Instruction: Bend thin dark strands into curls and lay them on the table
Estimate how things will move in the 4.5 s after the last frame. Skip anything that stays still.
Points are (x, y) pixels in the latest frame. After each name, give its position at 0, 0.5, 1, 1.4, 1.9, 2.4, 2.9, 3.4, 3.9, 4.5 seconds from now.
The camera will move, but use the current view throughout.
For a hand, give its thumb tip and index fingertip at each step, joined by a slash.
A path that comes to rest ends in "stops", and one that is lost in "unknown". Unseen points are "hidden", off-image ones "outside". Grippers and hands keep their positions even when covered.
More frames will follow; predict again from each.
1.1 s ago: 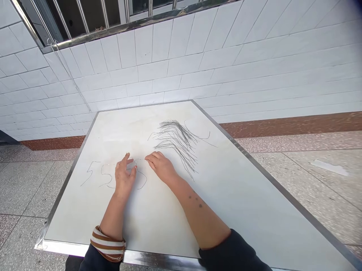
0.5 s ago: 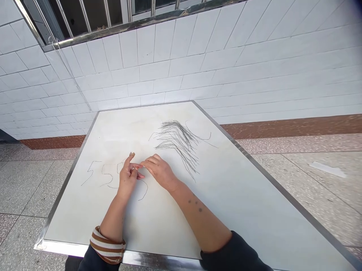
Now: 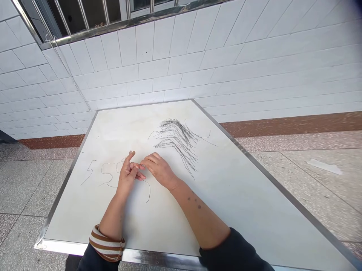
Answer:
thin dark strand: (147, 183) (145, 179) (148, 182) (147, 179) (149, 181) (147, 178) (144, 178) (147, 177) (145, 171) (146, 170)
left hand: (139, 165)/(134, 152) (142, 165)/(135, 153) (141, 165)/(138, 155) (142, 166)/(136, 154) (144, 168)/(138, 155) (140, 165)/(137, 156) (134, 163)/(134, 157) (139, 167)/(140, 158) (139, 165)/(135, 155) (137, 166)/(134, 156)
right hand: (146, 163)/(143, 168) (148, 162)/(142, 163) (145, 163)/(142, 166) (147, 162)/(143, 164) (145, 163)/(142, 168) (142, 165)/(143, 168) (142, 171)/(136, 173) (142, 171)/(141, 175) (143, 166)/(144, 169) (145, 165)/(146, 168)

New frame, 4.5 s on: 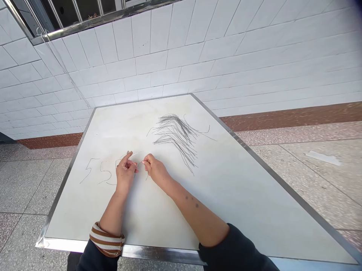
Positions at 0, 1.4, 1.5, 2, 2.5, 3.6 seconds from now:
left hand: (136, 163)/(133, 153) (137, 164)/(133, 153) (137, 164)/(133, 153) (140, 165)/(134, 152) (137, 164)/(130, 152) (114, 156)/(112, 150)
right hand: (144, 162)/(145, 165) (146, 156)/(142, 154) (146, 156)/(142, 153) (146, 156)/(143, 158) (142, 158)/(140, 157) (144, 154)/(143, 156)

